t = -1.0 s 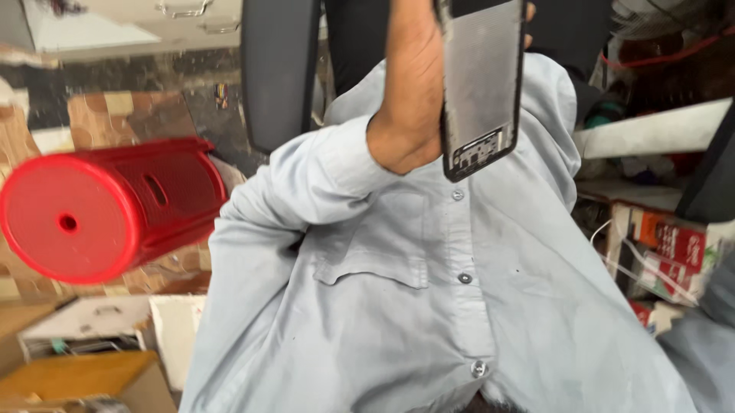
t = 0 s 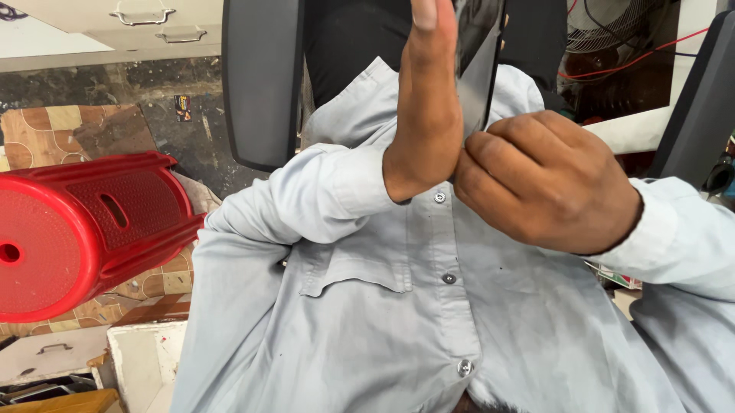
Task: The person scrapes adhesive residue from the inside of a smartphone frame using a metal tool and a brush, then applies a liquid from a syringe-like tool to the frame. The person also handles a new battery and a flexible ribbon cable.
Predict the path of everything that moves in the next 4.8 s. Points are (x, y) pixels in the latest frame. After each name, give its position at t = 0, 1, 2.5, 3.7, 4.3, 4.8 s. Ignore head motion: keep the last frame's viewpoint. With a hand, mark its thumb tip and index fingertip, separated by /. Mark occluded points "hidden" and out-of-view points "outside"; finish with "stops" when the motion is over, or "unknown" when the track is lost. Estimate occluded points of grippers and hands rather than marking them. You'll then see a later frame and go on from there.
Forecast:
black smartphone frame: (478, 57) (466, 58) (453, 61) (447, 66) (473, 116) (477, 123)
left hand: (454, 53)/(428, 3) outside/(481, 2) (319, 24)/outside outside (350, 94)/(508, 44) (353, 101)/(517, 53)
right hand: (469, 160)/(465, 150) (444, 198)/(450, 155) (486, 127)/(523, 29) (562, 84)/(583, 70) (543, 93)/(560, 90) (538, 86)/(564, 86)

